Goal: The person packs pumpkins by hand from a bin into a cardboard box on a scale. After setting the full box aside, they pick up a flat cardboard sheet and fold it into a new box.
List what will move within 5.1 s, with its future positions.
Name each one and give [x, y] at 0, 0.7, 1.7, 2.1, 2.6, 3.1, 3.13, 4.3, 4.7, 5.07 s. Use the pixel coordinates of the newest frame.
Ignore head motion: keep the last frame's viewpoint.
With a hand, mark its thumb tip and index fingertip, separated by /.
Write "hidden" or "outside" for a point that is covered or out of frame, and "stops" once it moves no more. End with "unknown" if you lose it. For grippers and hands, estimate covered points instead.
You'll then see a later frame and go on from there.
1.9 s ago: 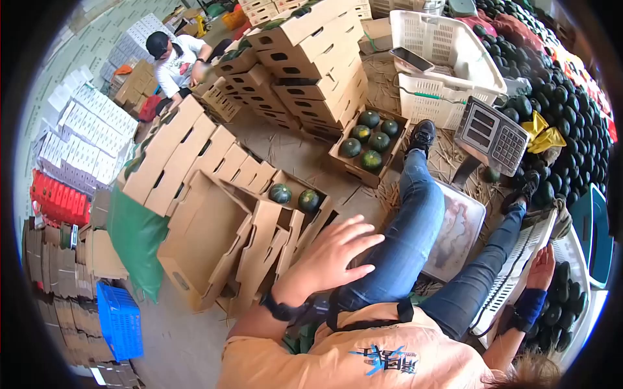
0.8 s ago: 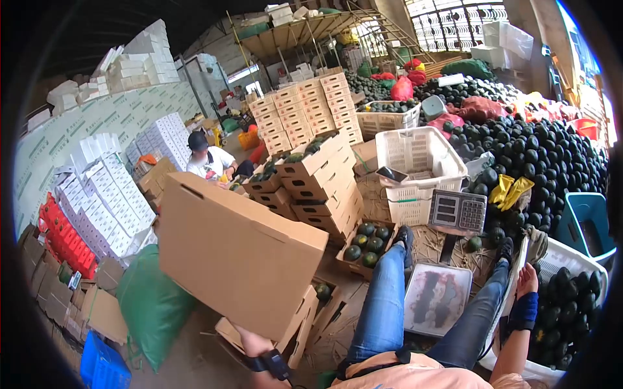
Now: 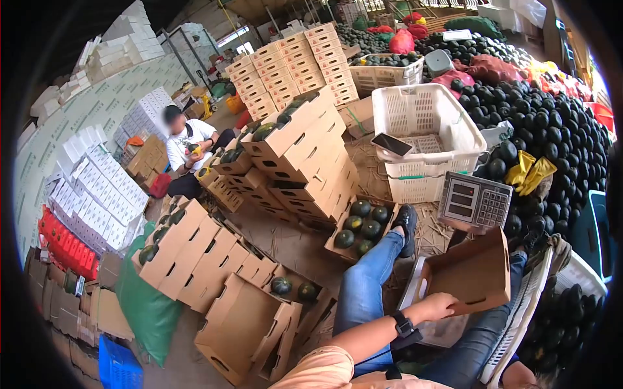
brown cardboard tray box: [467, 275] [437, 294] stops
dark green pumpkin with tan scar: hidden hidden [570, 315] [566, 309] [478, 307] [436, 298] [436, 298] [444, 292] stops
dark green pumpkin: hidden hidden hidden hidden hidden [561, 334] [563, 331] [462, 289] stops
dark green pumpkin: hidden hidden hidden hidden hidden hidden hidden [532, 322] [524, 307] [465, 304]
left hand: [451, 312]/[458, 304] [418, 321]/[426, 321] [427, 322]/[432, 320] [435, 323]/[439, 312] [478, 307]/[479, 291] [430, 312]/[439, 299] [432, 311]/[439, 298] [474, 290]/[480, 269] [524, 298]/[530, 285] [465, 288]/[474, 299]
right hand: [508, 318]/[511, 316] [505, 328]/[509, 325] [579, 319]/[574, 292] [573, 313]/[563, 293] [565, 315]/[571, 310] [568, 332]/[571, 328] [572, 330]/[573, 325] [536, 322]/[533, 317] [558, 308]/[557, 297] [500, 366]/[510, 350]

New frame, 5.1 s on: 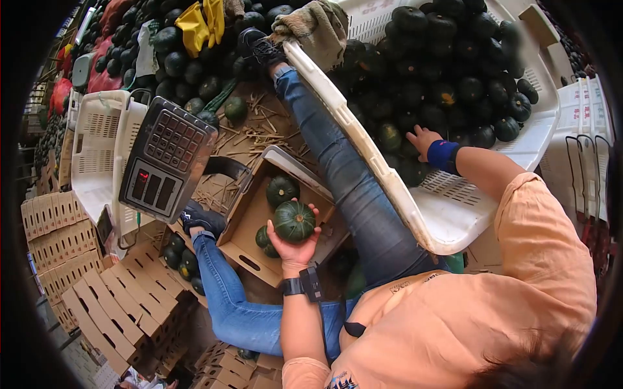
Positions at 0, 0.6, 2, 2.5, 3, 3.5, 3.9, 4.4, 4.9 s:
dark green pumpkin with tan scar: [267, 240] [273, 236] [284, 228] stops
dark green pumpkin: [293, 221] [308, 207] stops
dark green pumpkin: hidden [428, 115] [380, 220] [266, 250] [280, 263] [278, 265] [276, 266] [276, 266] [276, 253]
green pumpkin with yellow patch: hidden hidden hidden hidden [440, 103] [253, 282] [252, 238] stops
left hand: [268, 221]/[294, 200] [282, 226]/[257, 221] [371, 257]/[328, 175] [273, 248]/[250, 245] [261, 248]/[258, 243] [241, 285]/[234, 266] [263, 235]/[238, 232] [217, 287]/[211, 280] [289, 253]/[268, 244]
right hand: [424, 158]/[410, 135] [444, 105]/[415, 96] [460, 155]/[392, 131] [434, 104]/[441, 83] [461, 78]/[423, 79] [311, 294]/[288, 272] [309, 265]/[293, 248] [405, 125]/[399, 107] [448, 57]/[439, 49]

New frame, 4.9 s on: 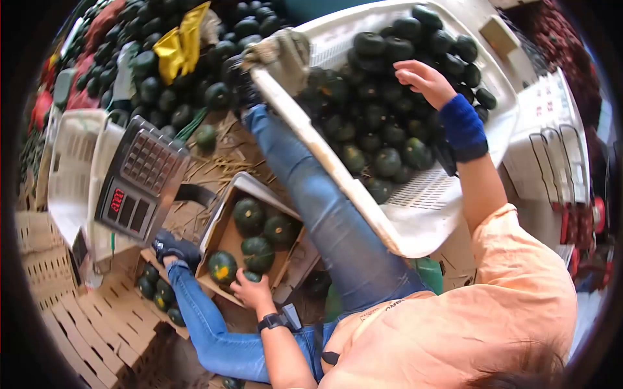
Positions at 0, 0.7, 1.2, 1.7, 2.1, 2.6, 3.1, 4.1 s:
brown cardboard tray box: [249, 243] [249, 243] [249, 243] [249, 243] [249, 243] [249, 243] [247, 247] [164, 315]
dark green pumpkin with tan scar: [257, 254] [257, 254] [257, 254] [257, 254] [257, 254] [257, 254] [257, 254] [151, 359]
dark green pumpkin: [249, 215] [249, 215] [249, 215] [249, 215] [249, 215] [249, 215] [249, 215] [114, 347]
dark green pumpkin: [280, 230] [280, 230] [280, 230] [280, 230] [280, 230] [280, 230] [280, 230] [124, 339]
dark green pumpkin: [250, 278] [248, 283] [251, 281] [254, 286] [254, 286] [254, 286] [254, 286] [185, 388]
green pumpkin with yellow patch: [223, 266] [223, 266] [223, 266] [221, 263] [257, 302] [417, 169] hidden hidden
small green pumpkin: hidden hidden [393, 138] [225, 238] [221, 291] [258, 227] [219, 278] [156, 388]
left hand: [263, 278]/[242, 270] [254, 275]/[237, 276] [266, 282]/[243, 275] [232, 260]/[208, 257] [218, 373]/[218, 323] [279, 231]/[252, 214] [230, 265]/[204, 269] outside/[184, 385]
right hand: [402, 74]/[395, 68] [411, 164]/[410, 142] [403, 137]/[382, 115] [227, 246]/[218, 215] [262, 331]/[235, 281] [434, 158]/[431, 131] [250, 230]/[251, 204] [94, 369]/[83, 346]

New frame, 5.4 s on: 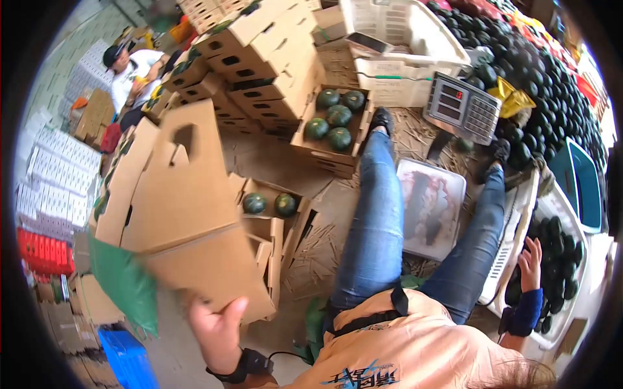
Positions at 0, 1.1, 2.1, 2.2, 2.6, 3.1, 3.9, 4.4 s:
brown cardboard tray box: [195, 214] [460, 174] [430, 196] stops
dark green pumpkin: hidden hidden [487, 200] [468, 192] [456, 186] stops
dark green pumpkin: hidden hidden hidden hidden hidden [483, 199] [455, 216] [456, 215]
dark green pumpkin: hidden hidden hidden hidden hidden hidden [541, 238] [438, 263]
left hand: [236, 297]/[228, 282] [465, 220]/[461, 214] [497, 193]/[483, 185] [476, 186]/[464, 179] [460, 187]/[456, 173] [505, 188]/[500, 183] [472, 209]/[471, 199] [477, 226]/[484, 243]
right hand: [522, 259]/[528, 240] [509, 266]/[517, 271] [550, 239]/[546, 232] [548, 250]/[545, 252] [537, 248]/[536, 256] [535, 227]/[539, 222] [557, 233]/[552, 227] [553, 234]/[553, 235]

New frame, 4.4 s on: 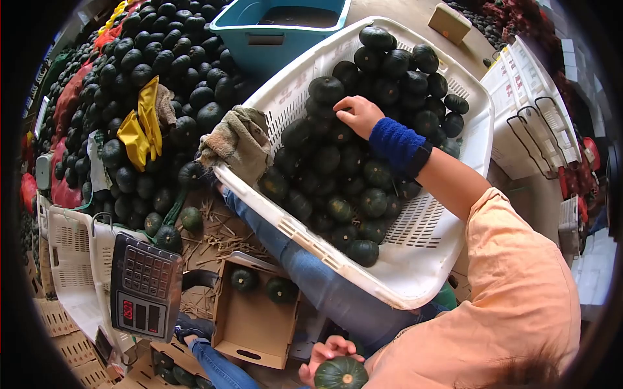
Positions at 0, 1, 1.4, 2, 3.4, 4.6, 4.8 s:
dark green pumpkin: [341, 374] [237, 306] stops
dark green pumpkin: hidden [372, 159] [262, 328] [273, 316] stops
green pumpkin with orange spot: hidden hidden hidden [399, 157] [340, 186] [270, 345] [270, 345]
left hand: [301, 365]/[327, 356] [231, 303]/[213, 299] [249, 334]/[243, 317] [260, 321]/[246, 313] [256, 354]/[239, 334] [237, 352]/[239, 351] [250, 372]/[245, 370]
right hand: [338, 114]/[339, 109] [368, 135]/[356, 150] [378, 149]/[366, 139] [403, 167]/[400, 147] [350, 197]/[280, 219] [277, 330]/[259, 327] [260, 357]/[237, 338]

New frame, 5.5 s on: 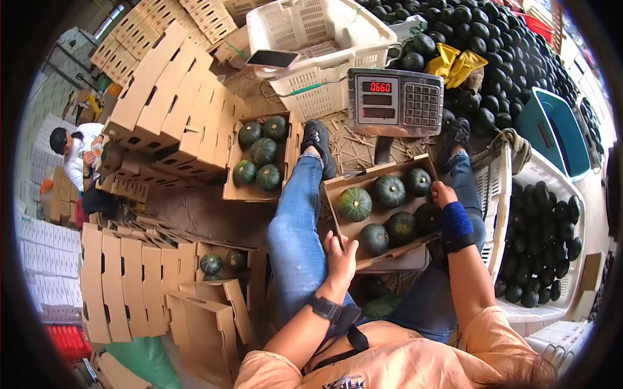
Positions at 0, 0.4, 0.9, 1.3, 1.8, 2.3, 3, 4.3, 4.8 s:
brown cardboard tray box: [386, 211] [331, 215] [243, 148] [252, 154] stops
brown cardboard tray box: [202, 333] [202, 333] [202, 333] [202, 333] [202, 333] [202, 333] [154, 333] [335, 271] [394, 184]
dark green pumpkin: [418, 182] [369, 154] [266, 102] [260, 120] [260, 120] [260, 120] [260, 120] hidden hidden
dark green pumpkin: [428, 217] [405, 192] [260, 135] [264, 140] [264, 140] [264, 140] [264, 140] hidden hidden
dark green pumpkin: [387, 192] [331, 187] [230, 138] [238, 147] [238, 147] [238, 147] [238, 147] [238, 147] hidden
dark green pumpkin: [400, 228] [364, 229] hidden hidden hidden hidden hidden hidden hidden
green pumpkin with orange spot: [374, 239] [322, 263] [251, 180] [260, 169] [260, 169] [260, 169] [260, 169] [260, 169] hidden
lighter green striped pumpkin: [354, 203] [282, 220] [218, 184] [237, 180] stops
left hand: [356, 243]/[344, 240] [278, 280]/[267, 251] [232, 199]/[240, 185] [237, 225]/[228, 222] [228, 204]/[229, 202] [267, 305]/[252, 286] outside/[197, 382] [300, 362]/[320, 314] [395, 233]/[407, 224]
right hand: [432, 182]/[430, 192] [389, 150]/[387, 146] [405, 117]/[385, 89] [510, 260]/[514, 242] [487, 280]/[489, 271] [488, 275]/[488, 264] [485, 263]/[483, 256] [485, 279]/[490, 279] [488, 282]/[493, 277]

